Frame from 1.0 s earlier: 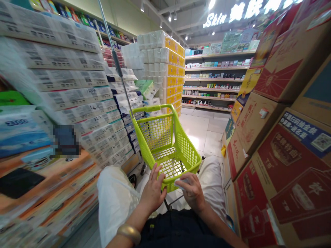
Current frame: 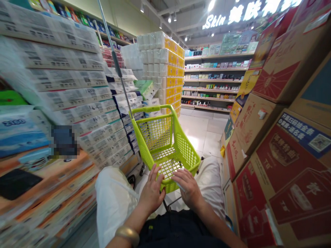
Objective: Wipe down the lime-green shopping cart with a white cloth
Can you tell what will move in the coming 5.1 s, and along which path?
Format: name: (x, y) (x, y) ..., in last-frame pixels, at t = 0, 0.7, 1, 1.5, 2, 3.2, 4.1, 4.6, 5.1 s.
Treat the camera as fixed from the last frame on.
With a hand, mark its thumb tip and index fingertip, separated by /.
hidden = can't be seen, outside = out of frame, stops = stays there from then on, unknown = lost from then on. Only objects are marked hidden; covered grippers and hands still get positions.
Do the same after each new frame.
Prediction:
white cloth: (178, 180) (188, 174) (179, 180) (174, 186) (184, 174) (175, 184) (179, 179) (189, 172) (174, 183)
left hand: (160, 187)/(165, 180) (161, 187)/(165, 180) (160, 188)/(165, 180) (160, 187)/(165, 179) (160, 188)/(165, 180) (161, 187)/(164, 180) (160, 187)/(164, 182) (152, 184)/(157, 182) (145, 178)/(153, 166)
right hand: (182, 181)/(172, 176) (188, 177)/(179, 169) (182, 181)/(172, 174) (171, 184)/(164, 178) (188, 176)/(178, 172) (182, 183)/(171, 177) (186, 177)/(176, 171) (193, 172)/(182, 167) (177, 183)/(166, 178)

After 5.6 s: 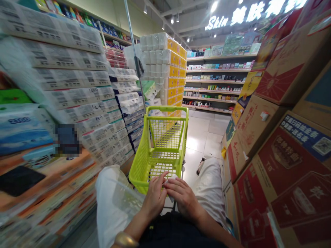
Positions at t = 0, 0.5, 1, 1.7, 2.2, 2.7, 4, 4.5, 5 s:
white cloth: (171, 180) (173, 178) (169, 180) (172, 177) (173, 178) (173, 178) (169, 180) (166, 183) (160, 194)
left hand: (162, 189)/(167, 173) (161, 190)/(167, 186) (157, 190)/(162, 190) (152, 186)/(155, 191) (151, 187)/(154, 193) (151, 188)/(153, 195) (152, 186)/(155, 193) (151, 184)/(154, 190) (150, 184)/(152, 191)
right hand: (172, 194)/(163, 192) (176, 189)/(166, 187) (170, 193)/(161, 193) (174, 179)/(164, 177) (174, 180)/(164, 178) (175, 179)/(165, 176) (172, 182)/(161, 179) (169, 184)/(159, 181) (166, 189)/(156, 187)

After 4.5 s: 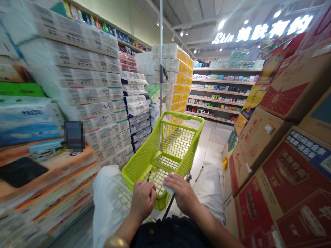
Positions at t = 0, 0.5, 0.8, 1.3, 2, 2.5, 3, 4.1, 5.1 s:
white cloth: (168, 188) (161, 198) (168, 186) (161, 195) (171, 177) (169, 182) (166, 188) (163, 190) (172, 177)
left hand: (152, 188)/(155, 194) (151, 188)/(153, 195) (151, 188)/(153, 194) (150, 188)/(152, 195) (150, 189)/(152, 196) (150, 189)/(152, 197) (150, 189)/(152, 197) (147, 190)/(149, 197) (163, 194)/(162, 190)
right hand: (171, 189)/(161, 185) (168, 194)/(157, 191) (171, 187)/(161, 184) (167, 191)/(157, 190) (174, 181)/(164, 177) (172, 184)/(162, 181) (170, 188)/(159, 186) (168, 187)/(158, 186) (175, 178)/(165, 174)

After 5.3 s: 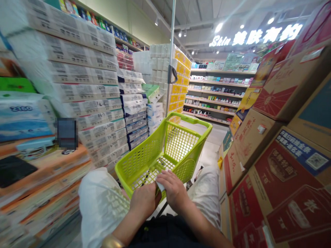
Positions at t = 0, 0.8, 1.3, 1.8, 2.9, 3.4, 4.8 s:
white cloth: (160, 185) (163, 185) (160, 189) (166, 182) (170, 176) (164, 183) (173, 173)
right hand: (166, 182)/(156, 178) (169, 182)/(159, 177) (166, 185)/(155, 181) (171, 180)/(160, 175) (174, 177)/(164, 171) (171, 181)/(159, 176) (177, 175)/(167, 170)

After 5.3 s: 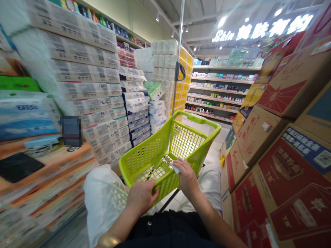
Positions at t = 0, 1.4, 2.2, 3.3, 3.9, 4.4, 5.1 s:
white cloth: (176, 169) (165, 177) (173, 168) (175, 168) (185, 162) (184, 162) (170, 171)
left hand: (156, 189)/(154, 190) (156, 190)/(154, 191) (150, 188)/(146, 190) (159, 182)/(162, 171) stops
right hand: (178, 171)/(169, 166) (172, 175)/(162, 171) (177, 170)/(167, 164) (180, 169)/(170, 163) (188, 166)/(178, 158) (187, 166)/(177, 159) (177, 171)/(167, 166)

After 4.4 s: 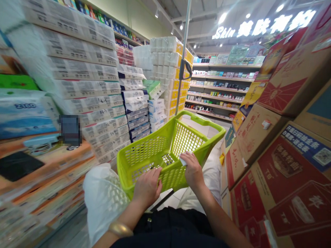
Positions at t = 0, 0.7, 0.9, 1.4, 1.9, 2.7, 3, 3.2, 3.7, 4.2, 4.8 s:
white cloth: (183, 161) (170, 170) (183, 161) (183, 160) (181, 162) (182, 162) (173, 170) (182, 163) (184, 162) (180, 164) (174, 169)
right hand: (186, 165)/(176, 158) (177, 170)/(167, 165) (186, 165)/(176, 158) (186, 164)/(176, 158) (185, 166)/(175, 159) (186, 166)/(175, 159) (180, 170)/(169, 165) (186, 167)/(175, 160) (187, 166)/(177, 159) (185, 168)/(174, 160) (181, 169)/(170, 163)

